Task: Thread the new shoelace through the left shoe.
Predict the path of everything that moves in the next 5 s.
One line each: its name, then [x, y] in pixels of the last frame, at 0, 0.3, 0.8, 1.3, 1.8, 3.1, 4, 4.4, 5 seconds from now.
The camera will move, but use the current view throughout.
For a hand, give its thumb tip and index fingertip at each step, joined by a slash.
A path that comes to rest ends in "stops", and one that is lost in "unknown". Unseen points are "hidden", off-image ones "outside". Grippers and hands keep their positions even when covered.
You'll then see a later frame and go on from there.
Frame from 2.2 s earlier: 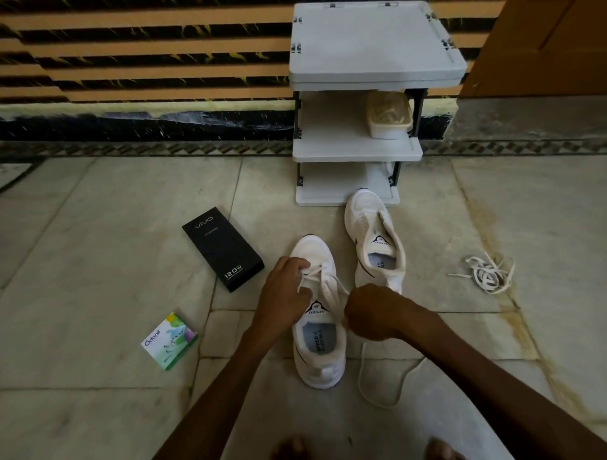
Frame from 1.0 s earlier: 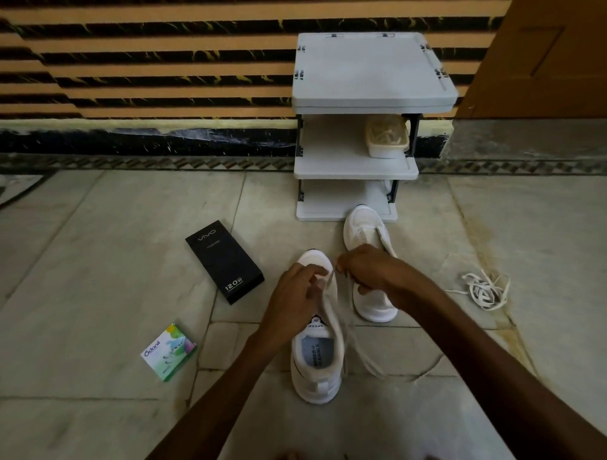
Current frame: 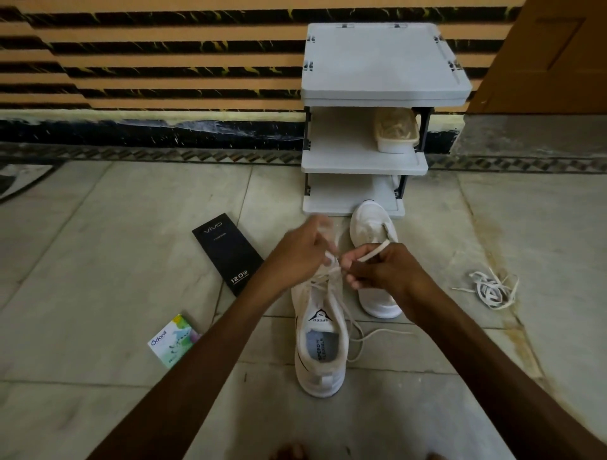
white shoelace: [349, 268] [337, 268] [337, 272] [337, 268] [324, 275] [307, 286] [298, 280] [312, 290] [310, 288]
left hand: [326, 237]/[336, 224] [315, 262]/[328, 265] [322, 264]/[330, 269] [314, 268]/[322, 261] [322, 264]/[308, 239] [303, 297]/[301, 287] [250, 230]/[252, 233] [298, 299]/[294, 308] [296, 297]/[299, 303]
right hand: [347, 268]/[344, 268] [343, 263]/[344, 271] [344, 255]/[350, 270] [353, 261]/[361, 250] [319, 278]/[318, 273] [314, 284]/[314, 284] [309, 297]/[321, 274] [316, 298]/[328, 282] [315, 294]/[332, 276]

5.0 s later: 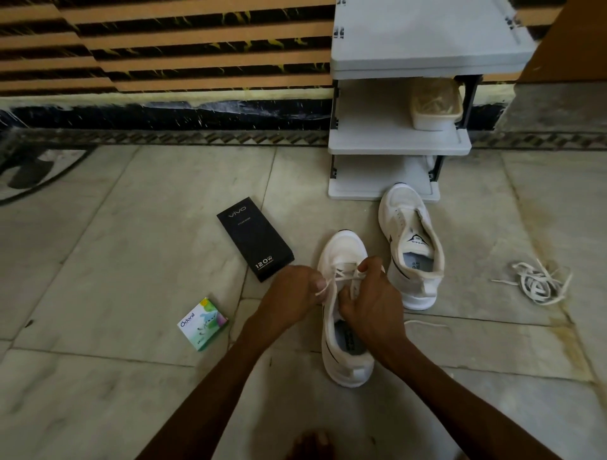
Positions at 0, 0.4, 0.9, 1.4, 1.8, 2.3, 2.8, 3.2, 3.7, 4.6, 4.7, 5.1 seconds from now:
white shoelace: [337, 277] [333, 266] [341, 273] [341, 274] [350, 277] [353, 276] [361, 283] [363, 285] [365, 287] [360, 276] [356, 276] [368, 283]
left hand: [322, 286]/[325, 292] [314, 227]/[333, 238] [303, 271]/[311, 269] [305, 258]/[314, 262] [336, 271]/[348, 275] [347, 275]/[347, 257] [362, 279]/[347, 216] [362, 279]/[333, 221] [368, 279]/[339, 219] [353, 289]/[349, 236] [354, 292]/[357, 251] [361, 294]/[355, 268]
right hand: [342, 284]/[360, 265] [340, 284]/[360, 266] [359, 290]/[365, 289] [361, 287]/[363, 288] [365, 288]/[366, 291] [366, 287]/[367, 290] [364, 284]/[367, 289] [359, 287]/[360, 288] [368, 290]/[361, 285] [371, 284]/[366, 284] [365, 285]/[364, 282] [388, 222]/[387, 225]

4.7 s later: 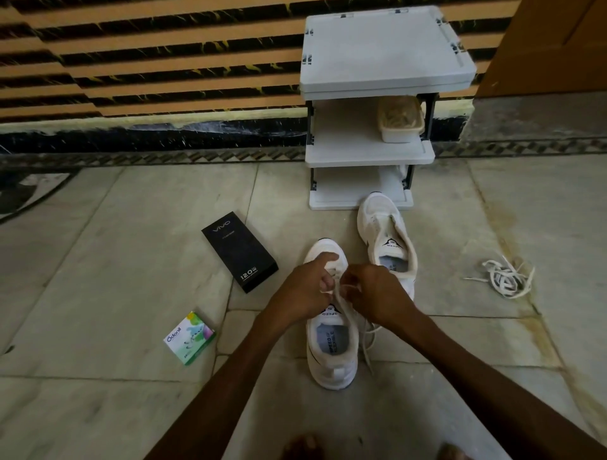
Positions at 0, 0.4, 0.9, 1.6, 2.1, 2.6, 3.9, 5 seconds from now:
white shoelace: [336, 281] [342, 284] [337, 286] [345, 288] [360, 292] [355, 272] [351, 261] [326, 277]
left hand: [334, 296]/[336, 256] [341, 298]/[335, 273] [339, 300]/[337, 272] [334, 297]/[335, 272] [345, 290]/[349, 276] [329, 206]/[338, 207] [329, 238]/[338, 241] [307, 300]/[313, 290]
right hand: [344, 289]/[344, 286] [357, 226]/[355, 229] [344, 291]/[357, 297] [356, 287]/[357, 279] [350, 258]/[351, 277] [365, 311]/[378, 315] [344, 268]/[347, 274] [323, 288]/[332, 299]

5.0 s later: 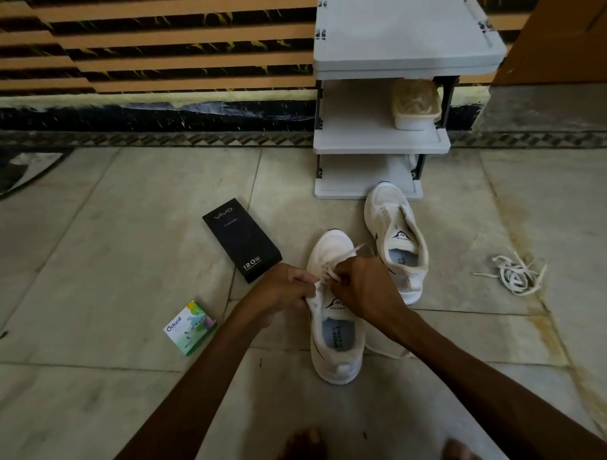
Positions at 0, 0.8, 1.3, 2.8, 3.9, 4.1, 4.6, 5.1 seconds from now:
white shoelace: [334, 269] [330, 271] [329, 272] [332, 270] [352, 284] [352, 281] [357, 286] [363, 292]
left hand: [314, 292]/[319, 282] [318, 291]/[320, 279] [317, 285]/[323, 283] [306, 216]/[306, 212] [342, 283]/[350, 285] [354, 281]/[351, 267] [360, 283]/[344, 250] [348, 279]/[342, 259]
right hand: [331, 281]/[340, 292] [325, 281]/[338, 287] [322, 281]/[334, 291] [335, 296]/[348, 285] [359, 291]/[357, 293] [362, 292]/[358, 295] [361, 292]/[358, 293] [355, 291]/[350, 286]

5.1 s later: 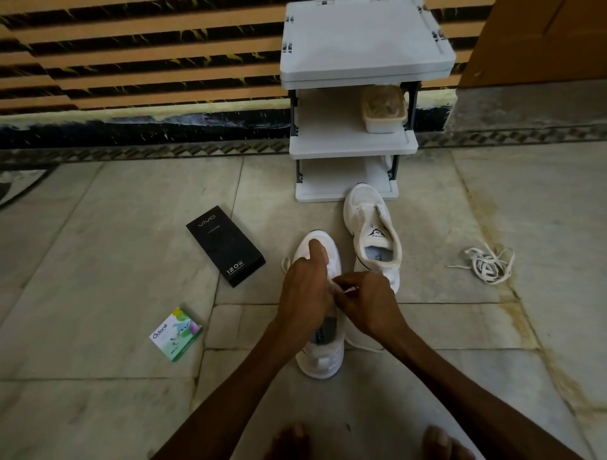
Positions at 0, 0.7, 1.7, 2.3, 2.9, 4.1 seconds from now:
white shoelace: [340, 288] [330, 280] [331, 280] [330, 289] [330, 260] [353, 325]
left hand: [325, 277]/[318, 258] [329, 277]/[315, 253] [326, 289]/[331, 279] [332, 296]/[329, 272] [338, 306]/[333, 285] [311, 289]/[310, 272]
right hand: [332, 288]/[328, 284] [338, 293]/[328, 285] [346, 279]/[341, 278] [338, 291]/[341, 293] [345, 188]/[347, 199] [327, 281]/[336, 293]

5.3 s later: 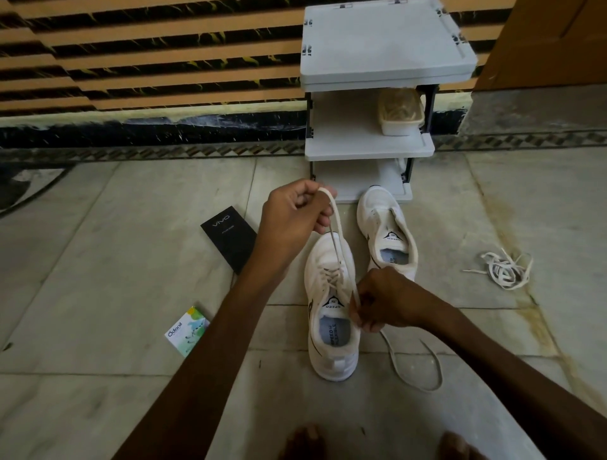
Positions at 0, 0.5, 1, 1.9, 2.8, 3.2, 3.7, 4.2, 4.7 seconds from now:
white shoelace: [341, 256] [337, 276] [327, 276] [327, 273] [323, 279] [310, 278] [323, 277] [328, 277] [343, 290]
left hand: [325, 193]/[332, 192] [330, 291]/[323, 293] [316, 293]/[319, 290] [314, 288]/[321, 287] [315, 288]/[315, 287] [251, 216]/[257, 216] [303, 233]/[308, 237] [301, 248]/[295, 231] [338, 285]/[332, 288]
right hand: [359, 315]/[358, 320] [339, 276]/[342, 283] [327, 280]/[335, 289] [327, 300]/[330, 304] [325, 298]/[336, 288] [325, 299]/[340, 289] [324, 302]/[338, 289] [338, 298]/[346, 292] [355, 298]/[352, 293]

